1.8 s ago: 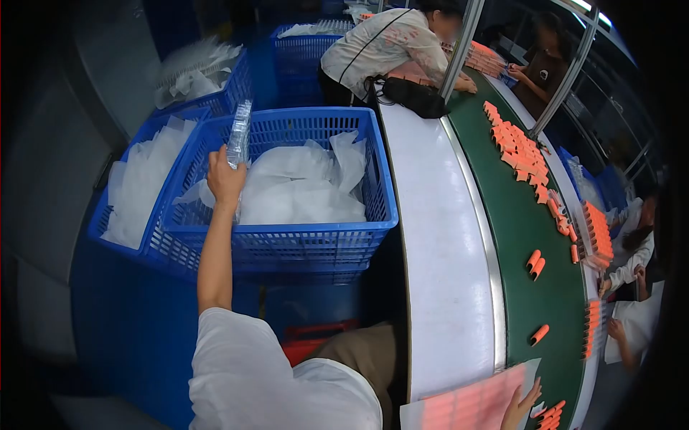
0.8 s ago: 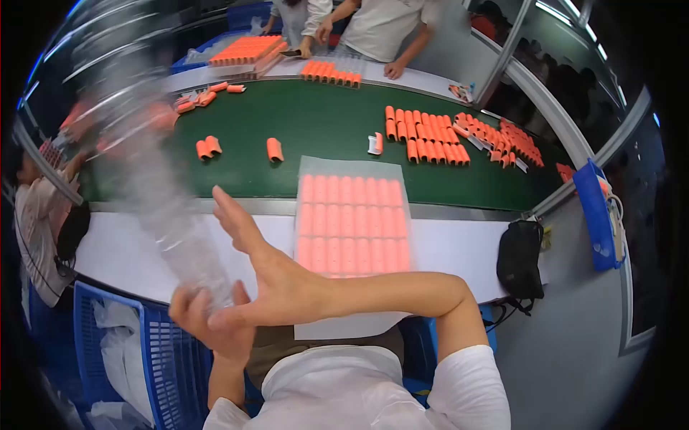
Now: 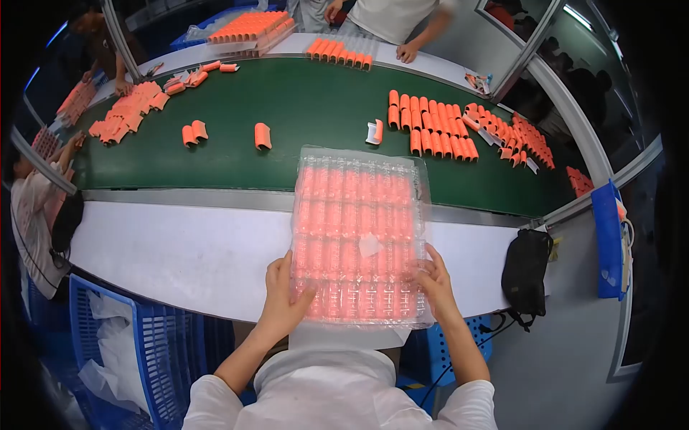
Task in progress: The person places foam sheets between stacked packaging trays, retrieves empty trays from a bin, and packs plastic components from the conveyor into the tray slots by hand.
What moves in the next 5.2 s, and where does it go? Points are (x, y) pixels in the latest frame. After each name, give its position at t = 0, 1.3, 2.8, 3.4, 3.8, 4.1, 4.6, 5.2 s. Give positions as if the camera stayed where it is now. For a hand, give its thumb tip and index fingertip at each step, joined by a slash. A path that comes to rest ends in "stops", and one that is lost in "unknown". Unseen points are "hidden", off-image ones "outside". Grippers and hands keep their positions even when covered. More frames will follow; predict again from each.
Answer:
clear plastic slotted tray: (361, 239) (378, 261) stops
orange curved plastic shell: (263, 135) (325, 162) (387, 194) stops
orange curved plastic shell: (375, 132) (357, 136) hidden hidden hidden (431, 175) stops
bunch of four orange shells: (431, 143) (431, 143) (422, 146) (395, 190) (400, 193) (437, 199) stops
bunch of three orange shells: (464, 148) (464, 148) (464, 148) (464, 148) (464, 148) (460, 150) (453, 156) (454, 199)
left hand: (313, 288)/(289, 252) (321, 173)/(329, 134) (416, 160)/(420, 128) (398, 201)/(403, 163) (410, 201)/(419, 178) (451, 160)/(455, 136) (459, 167)/(463, 139) (436, 184)/(436, 159)
right hand: (413, 273)/(426, 247) (370, 166)/(354, 130) (435, 164)/(433, 133) (425, 208)/(422, 171) (438, 200)/(433, 180) (469, 165)/(469, 134) (471, 169)/(470, 140) (485, 217)/(487, 180)

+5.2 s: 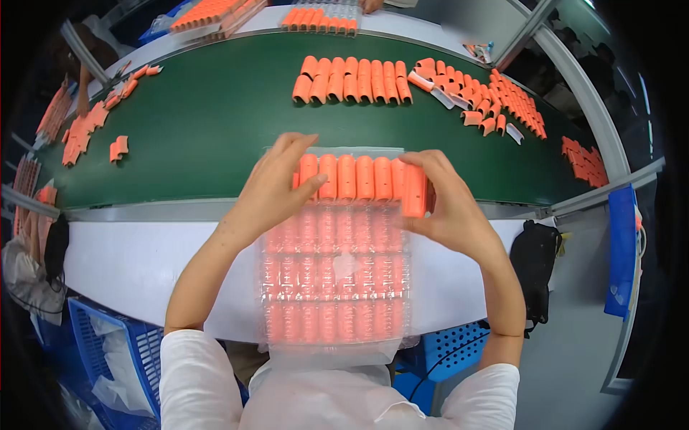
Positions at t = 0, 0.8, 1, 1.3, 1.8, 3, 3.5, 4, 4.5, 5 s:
bunch of three orange shells: (396, 183) (475, 185) stops
bunch of four orange shells: (326, 88) (326, 88) (326, 88) (326, 88) (326, 88) (388, 142) (396, 219) (422, 219) stops
bunch of four orange shells: (384, 89) (384, 89) (384, 89) (384, 89) (384, 89) (384, 89) (384, 89) (384, 89) (386, 93) (404, 98)
left hand: (316, 175)/(314, 138) (261, 187)/(259, 166) (261, 185)/(260, 167) (269, 188)/(269, 171) (301, 112)/(296, 75) (363, 167)/(354, 110) (381, 255)/(384, 191) (373, 126)/(366, 93) (380, 111)/(375, 76) (402, 111)/(394, 76)
right hand: (402, 222)/(402, 160) (289, 256)/(274, 211) (296, 252)/(283, 214) (294, 247)/(278, 217) (352, 110)/(350, 80) (432, 179)/(427, 121) (426, 251)/(418, 195) (436, 131)/(438, 99) (397, 113)/(394, 80) (421, 120)/(420, 86)

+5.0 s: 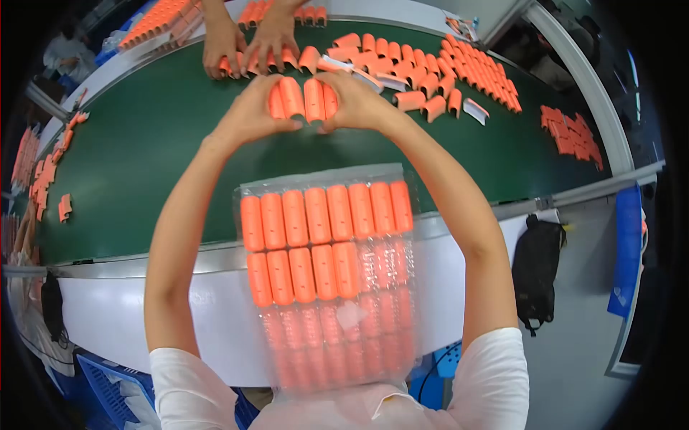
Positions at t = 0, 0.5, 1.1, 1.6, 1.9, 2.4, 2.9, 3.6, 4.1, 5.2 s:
bunch of four orange shells: (303, 100) (400, 251) (393, 252) (400, 254) (427, 251) stops
bunch of three orange shells: (426, 104) (426, 104) (426, 104) (426, 104) (426, 104) (426, 104) (410, 114) (418, 122) (404, 330) (429, 310)
orange curved plastic shell: hidden hidden hidden (355, 84) (355, 84) (355, 84) (355, 84) (355, 84) (355, 84) (339, 91)
orange curved plastic shell: hidden hidden hidden (383, 83) (383, 83) (383, 83) (383, 83) (383, 83) (383, 83) (353, 79)
left hand: (294, 124)/(281, 77) (383, 293)/(386, 233) (383, 307)/(390, 249) (303, 362)/(304, 318) (307, 357)/(305, 325) (356, 183)/(358, 148) (400, 138)/(396, 100) (407, 142)/(412, 101) (377, 340)/(384, 292) (348, 98)/(331, 76)
right hand: (323, 127)/(319, 80) (421, 287)/(420, 235) (419, 290)/(412, 241) (400, 317)/(391, 284) (380, 319)/(376, 308) (459, 176)/(464, 152) (417, 137)/(415, 100) (416, 143)/(415, 105) (399, 332)/(395, 288) (361, 92)/(361, 78)

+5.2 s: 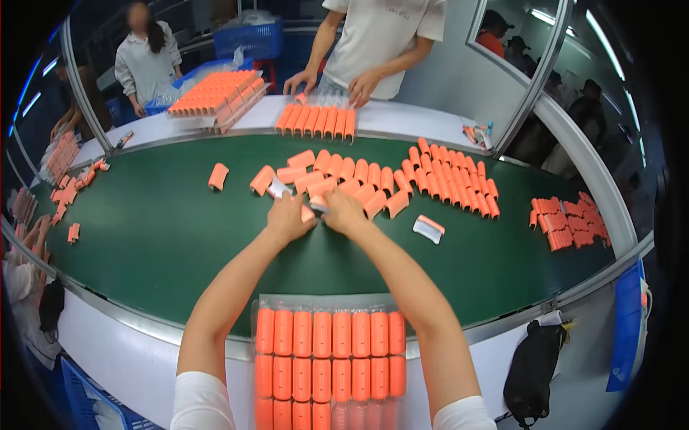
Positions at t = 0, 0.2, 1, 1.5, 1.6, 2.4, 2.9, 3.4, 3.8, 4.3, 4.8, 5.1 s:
orange curved plastic shell: (307, 214) (300, 227) (260, 265) (275, 262) (275, 262) (286, 272) (299, 275) (336, 312) (352, 327) (410, 380) (450, 411) (477, 395)
orange curved plastic shell: (319, 203) (313, 216) (311, 275) (292, 271) (292, 271) (300, 271) (308, 273) (346, 308) (363, 324) (449, 400) (490, 390) (490, 390)
pair of orange shells: (369, 200) (369, 200) (369, 200) (369, 200) (369, 200) (346, 218) (325, 269) (363, 302) (414, 300) (469, 393) (477, 393) (508, 383)
left hand: (314, 221)/(300, 198) (307, 239)/(296, 212) (269, 289)/(261, 254) (278, 269)/(258, 267) (279, 273)/(259, 263) (293, 297)/(299, 247) (312, 301)/(304, 253) (346, 336)/(340, 290) (366, 354)/(355, 308) (442, 429)/(453, 388) outside/(470, 396) outside/(462, 397)
right hand: (326, 216)/(328, 201) (324, 223)/(324, 210) (306, 287)/(308, 262) (291, 278)/(296, 246) (315, 245)/(326, 214) (342, 241)/(347, 199) (330, 294)/(320, 252) (372, 334)/(361, 281) (414, 328)/(426, 282) (469, 419)/(476, 384) (483, 411)/(487, 386) (488, 365)/(488, 341)

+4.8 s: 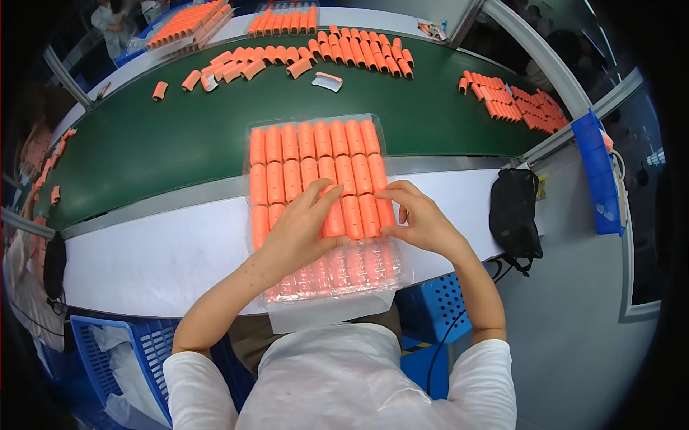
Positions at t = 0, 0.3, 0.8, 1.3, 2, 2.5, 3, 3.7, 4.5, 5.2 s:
orange curved plastic shell: (333, 218) (377, 215) stops
pair of orange shells: (378, 215) (424, 208) stops
orange curved plastic shell: (299, 67) (299, 67) (301, 64) (262, 79) (311, 254) (302, 270) (328, 261) (362, 250) stops
orange curved plastic shell: (327, 81) (327, 81) (320, 82) (330, 94) (332, 256) (324, 271) stops
bunch of several orange shells: (377, 57) (377, 57) (377, 57) (377, 57) (377, 57) (377, 57) (377, 57) (377, 57) (361, 63) (363, 65)
left hand: (346, 242)/(340, 191) (348, 251)/(343, 202) (305, 76)/(297, 63) (269, 81)/(259, 74) (318, 260)/(296, 242) (320, 287)/(310, 266) (337, 296)/(319, 264) (330, 90)/(326, 68) (357, 79)/(349, 52) (357, 79)/(355, 54)
right hand: (384, 232)/(378, 198) (369, 168)/(366, 146) (319, 93)/(327, 76) (322, 93)/(324, 86) (326, 263)/(336, 234) (333, 281)/(329, 262) (376, 259)/(378, 237) (408, 98)/(413, 69) (373, 82)/(372, 57) (376, 81)/(371, 58)

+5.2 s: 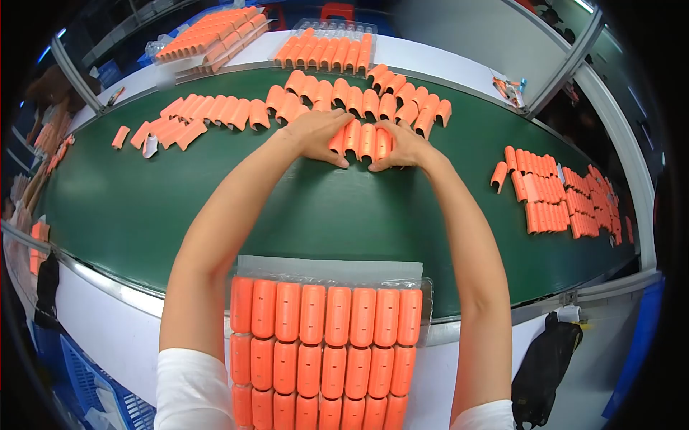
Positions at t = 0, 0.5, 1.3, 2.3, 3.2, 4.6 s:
orange curved plastic shell: (241, 305) (241, 305) (241, 305) (241, 305) (241, 305) (264, 295)
orange curved plastic shell: (264, 309) (264, 309) (264, 309) (264, 309) (264, 309) (275, 317)
bunch of four orange shells: (325, 315) (325, 315) (325, 315) (325, 315) (325, 315) (307, 386)
bunch of three orange shells: (398, 317) (398, 317) (398, 317) (398, 317) (398, 317) (391, 385)
bunch of four orange shells: (297, 368) (297, 368) (297, 368) (297, 368) (297, 368) (315, 381)
bunch of four orange shells: (380, 372) (380, 372) (380, 372) (380, 372) (380, 372) outside
bunch of three orange shells: (284, 412) (284, 412) (284, 412) (284, 412) (284, 412) (314, 399)
orange curved plastic shell: (331, 414) (331, 414) (331, 414) (331, 414) (331, 414) (343, 421)
orange curved plastic shell: outside outside outside outside outside (282, 421)
bunch of several orange shells: (360, 141) (369, 148) outside outside stops
orange curved plastic shell: (498, 175) (498, 175) (498, 175) (498, 175) (498, 175) (427, 413)
left hand: (344, 167)/(351, 119) (349, 178)/(351, 135) outside outside outside outside/(262, 401)
right hand: (373, 173)/(377, 125) (376, 177)/(377, 132) outside outside (467, 208)/(487, 179) (428, 423)/(447, 385)

